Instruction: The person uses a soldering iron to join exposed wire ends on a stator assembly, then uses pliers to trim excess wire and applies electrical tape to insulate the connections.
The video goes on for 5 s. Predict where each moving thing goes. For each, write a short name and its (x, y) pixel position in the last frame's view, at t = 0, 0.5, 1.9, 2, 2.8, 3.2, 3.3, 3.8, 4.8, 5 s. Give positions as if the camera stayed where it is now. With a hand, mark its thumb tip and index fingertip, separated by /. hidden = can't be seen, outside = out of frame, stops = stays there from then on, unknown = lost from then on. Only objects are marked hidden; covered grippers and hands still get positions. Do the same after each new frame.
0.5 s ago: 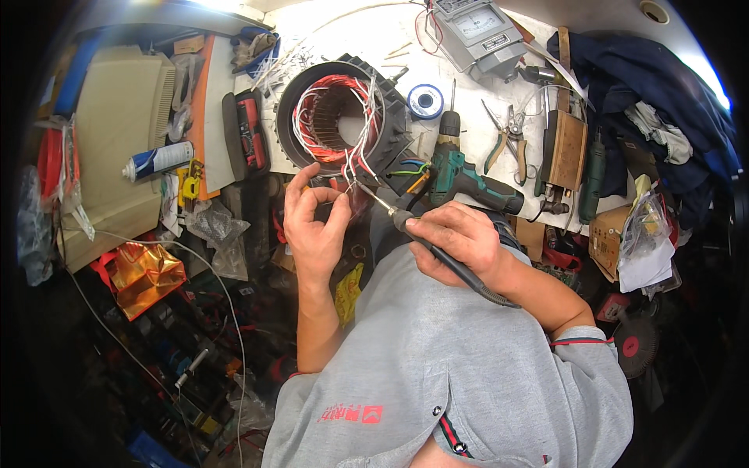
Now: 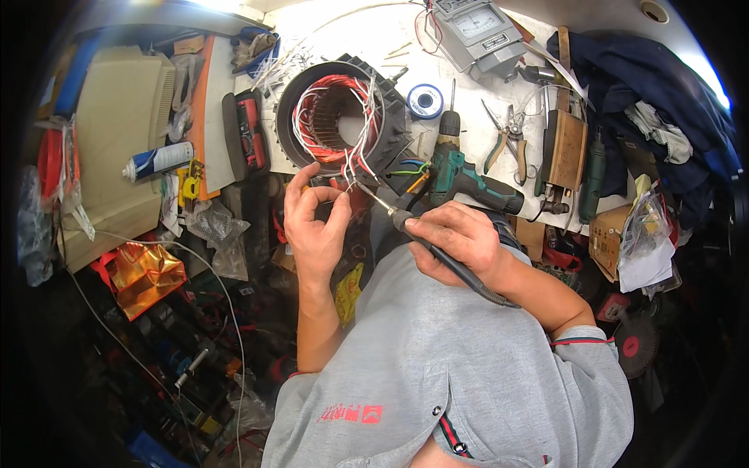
left hand: (343, 198)/(336, 196) (340, 197)/(335, 195) (343, 194)/(336, 190) (343, 194)/(336, 190) (341, 193)/(335, 190) (339, 195)/(335, 193) (339, 196)/(334, 194) (334, 206)/(329, 201) (338, 218)/(334, 212) (338, 216)/(334, 210)

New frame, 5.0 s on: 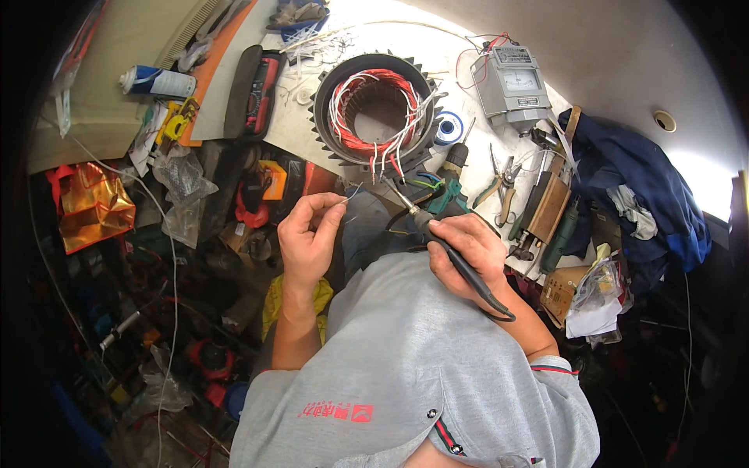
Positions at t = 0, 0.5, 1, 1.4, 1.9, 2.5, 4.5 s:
left hand: (339, 206)/(336, 199) (342, 205)/(339, 197) (343, 204)/(340, 197) (345, 206)/(343, 197) (348, 205)/(346, 196) stops

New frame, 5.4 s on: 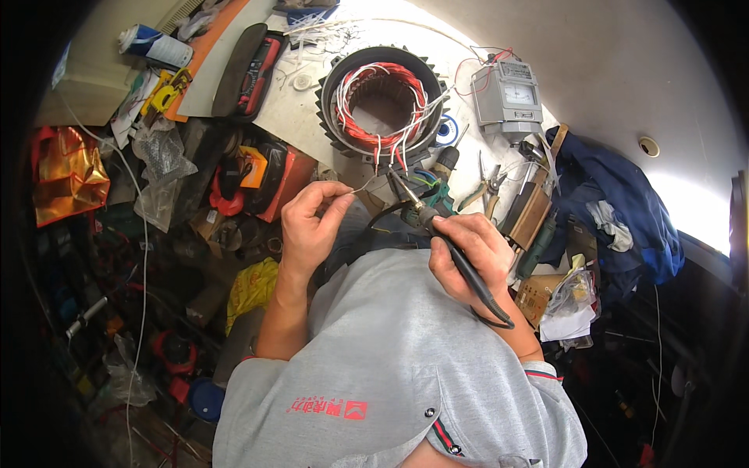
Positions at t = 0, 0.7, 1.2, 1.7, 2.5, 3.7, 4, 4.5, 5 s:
soldering iron with dark handle: (440, 232) (439, 234) (440, 231) (453, 220) (467, 181) (451, 237) (442, 233) (437, 232) (435, 232)
short piece of solder wire: (362, 187) (358, 189) (359, 190) (372, 200) (390, 192) (368, 188) (368, 184) stops
left hand: (345, 197)/(345, 188) (342, 200)/(341, 193) (343, 200)/(341, 193) (357, 204)/(357, 199) (380, 204)/(378, 200) (352, 198)/(348, 191) (352, 192)/(348, 184) stops
right hand: (438, 241)/(440, 221) (437, 245)/(439, 223) (436, 240)/(439, 220) (453, 232)/(452, 211) (470, 194)/(462, 172) (446, 251)/(453, 224) (437, 245)/(446, 220) (432, 242)/(440, 219) (430, 242)/(438, 219)

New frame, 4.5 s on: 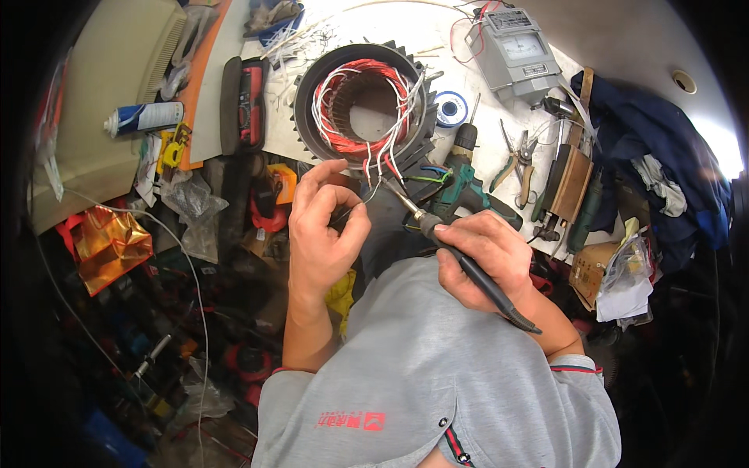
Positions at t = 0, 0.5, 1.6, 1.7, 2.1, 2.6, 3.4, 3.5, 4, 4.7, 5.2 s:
soldering iron with dark handle: (446, 240) (443, 241) (428, 174) (430, 180) (414, 173) (424, 184) (487, 182) (473, 199) (446, 210) (504, 245) (455, 258)
short piece of solder wire: (372, 194) (371, 193) hidden hidden hidden hidden (412, 212) (427, 229) (425, 263) (347, 200) (360, 186)
left hand: (359, 210)/(353, 204) (358, 208)/(353, 203) (417, 257)/(418, 226) (427, 257)/(428, 226) (422, 244)/(427, 222) (427, 248)/(430, 227) (407, 245)/(412, 225) (414, 252)/(414, 232) (412, 264)/(410, 260) (332, 215)/(329, 215) (344, 198)/(338, 197)
right hand: (445, 249)/(443, 228) (442, 250)/(440, 229) (437, 250)/(449, 191) (443, 251)/(450, 201) (551, 228)/(574, 185) (553, 226)/(567, 182) (461, 233)/(474, 229) (442, 251)/(467, 245) (434, 262)/(446, 263) (489, 284)/(513, 249) (455, 270)/(456, 251)

